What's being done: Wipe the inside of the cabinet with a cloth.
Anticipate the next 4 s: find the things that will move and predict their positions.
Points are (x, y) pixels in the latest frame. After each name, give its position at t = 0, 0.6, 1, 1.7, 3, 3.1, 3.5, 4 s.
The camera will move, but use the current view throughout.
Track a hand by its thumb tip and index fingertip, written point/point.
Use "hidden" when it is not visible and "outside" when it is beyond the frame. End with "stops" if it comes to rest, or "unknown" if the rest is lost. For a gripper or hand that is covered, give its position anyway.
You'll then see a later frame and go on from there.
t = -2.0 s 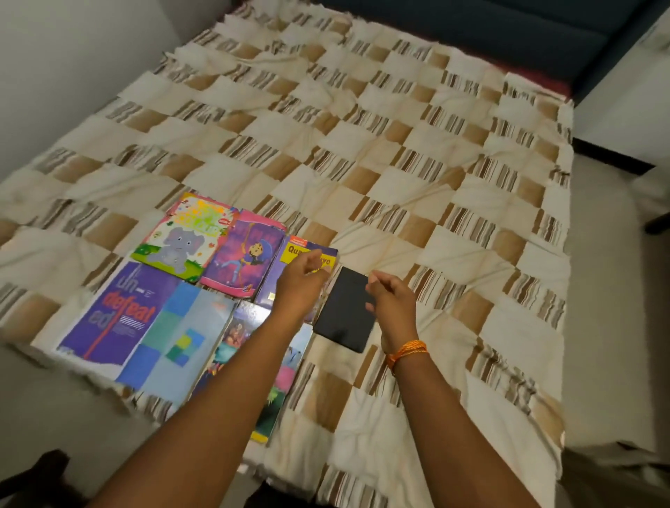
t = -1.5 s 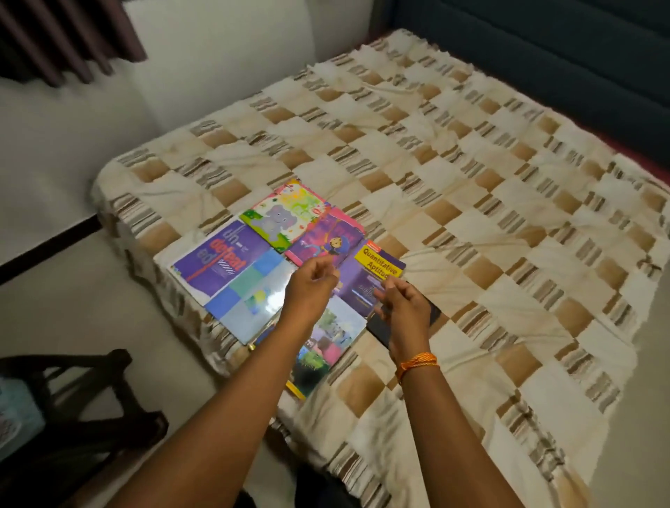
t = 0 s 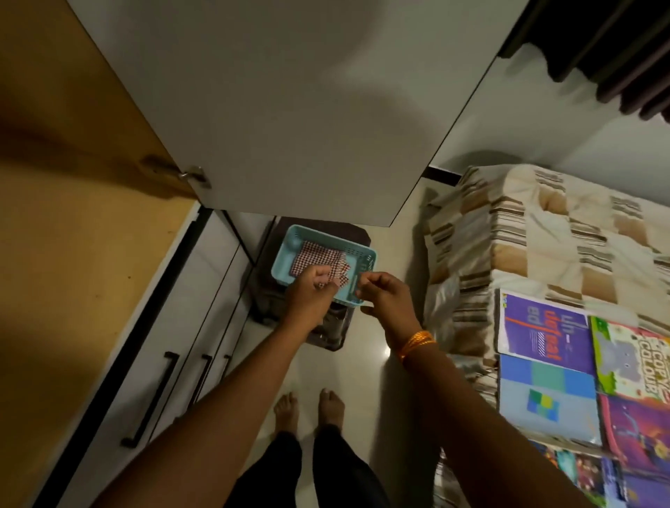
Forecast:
red and white checkered cloth: (319, 261) (322, 261) (325, 265) (320, 247) outside outside hidden hidden
left hand: (337, 279)/(331, 269) (313, 253)/(305, 246) (315, 250)/(312, 258) (305, 243)/(328, 231) unknown
right hand: (362, 280)/(357, 284) (334, 263)/(333, 268) (333, 269)/(337, 269) (326, 248)/(332, 217) unknown

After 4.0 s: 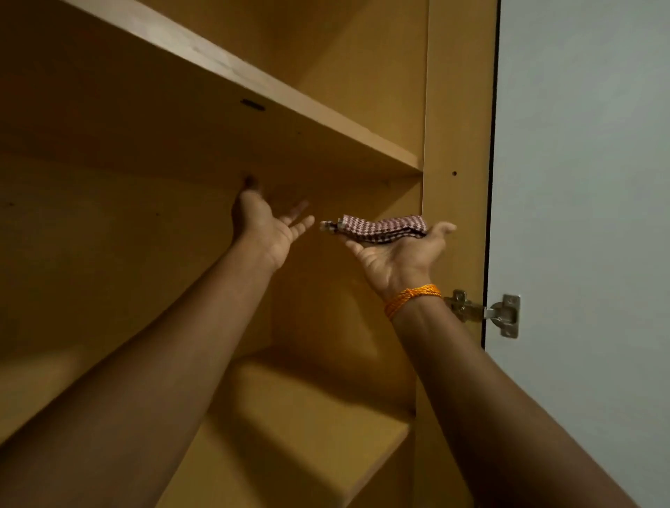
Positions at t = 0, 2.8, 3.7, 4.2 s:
red and white checkered cloth: (379, 228) (289, 190) (243, 169) (255, 184)
left hand: (257, 182)/(273, 187) (136, 134)/(130, 136) (43, 103)/(35, 128) (45, 91)/(57, 117)
right hand: (445, 222)/(381, 227) (311, 187)/(302, 174) (283, 168)/(267, 149) (294, 182)/(267, 167)

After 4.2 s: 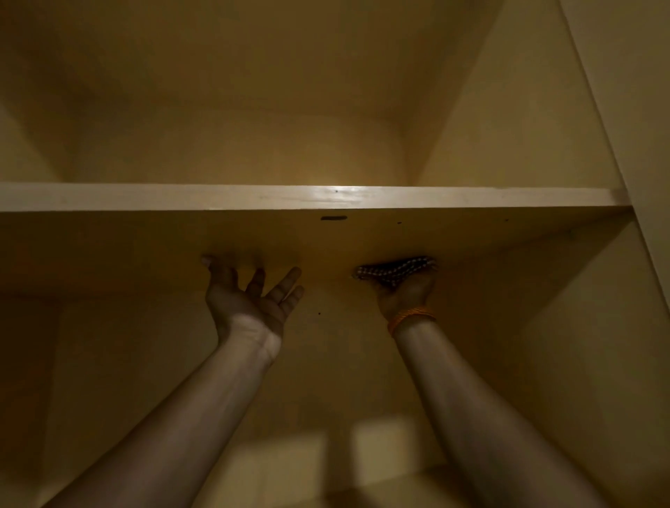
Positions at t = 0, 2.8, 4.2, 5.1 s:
red and white checkered cloth: (395, 269) (116, 264) (69, 297) (173, 281)
left hand: (215, 252)/(234, 261) outside/(7, 257) outside outside
right hand: (432, 260)/(403, 250) (163, 246)/(139, 221) (94, 292)/(86, 289) (205, 273)/(189, 249)

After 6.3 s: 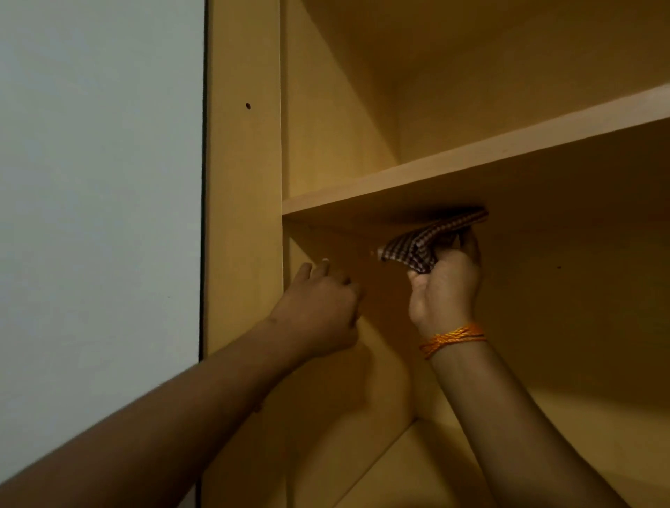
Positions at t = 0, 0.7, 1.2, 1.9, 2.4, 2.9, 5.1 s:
red and white checkered cloth: (429, 240) (340, 330) (339, 264) (361, 335) (379, 267) (401, 315) (356, 373)
left hand: (356, 313)/(357, 292) (310, 308)/(315, 278) (326, 280)/(337, 253) (307, 310)/(334, 284) (306, 310)/(338, 285) (305, 316)/(339, 293) unknown
right hand: (430, 249)/(451, 215) (327, 347)/(333, 305) (312, 291)/(310, 262) (343, 335)/(354, 313) (365, 273)/(371, 255) (395, 309)/(401, 297) (343, 365)/(359, 344)

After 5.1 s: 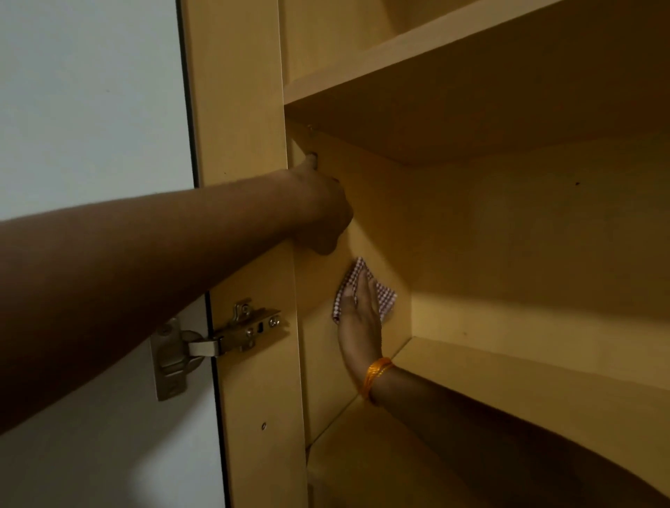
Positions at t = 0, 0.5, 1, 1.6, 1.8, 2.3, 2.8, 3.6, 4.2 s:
red and white checkered cloth: (363, 293) (375, 289) (385, 285) (380, 305) (390, 269) (398, 313) (430, 308) (520, 246) (451, 184)

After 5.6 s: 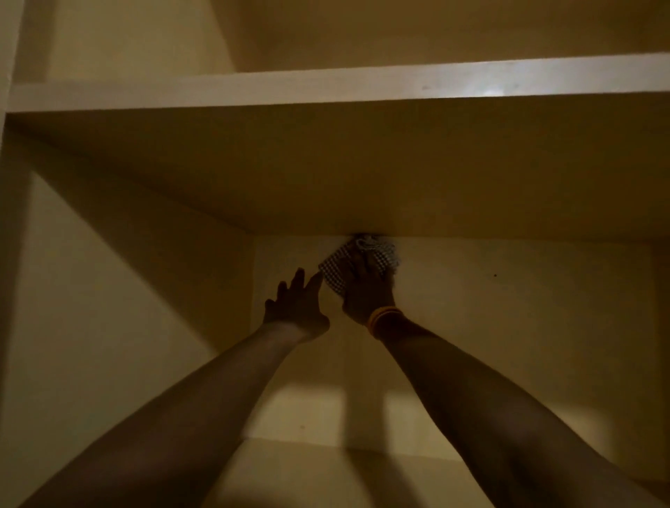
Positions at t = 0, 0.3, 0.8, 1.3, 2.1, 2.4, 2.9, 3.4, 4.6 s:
red and white checkered cloth: (359, 262) (342, 284) (447, 311) (398, 264) (524, 286) (469, 269) (568, 337) (520, 272) (623, 361)
left hand: (320, 318)/(318, 270) (342, 304)/(333, 267) (353, 308)/(366, 267) (363, 311)/(372, 269) (410, 310)/(424, 264) (436, 316)/(441, 267) (446, 320)/(460, 274) (461, 328)/(470, 283) (464, 367)/(474, 317)
right hand: (345, 297)/(342, 257) (342, 329)/(319, 302) (438, 352)/(430, 313) (372, 290)/(374, 259) (488, 296)/(510, 270) (448, 305)/(439, 273) (548, 360)/(542, 335) (503, 308)/(493, 278) (586, 375)/(587, 334)

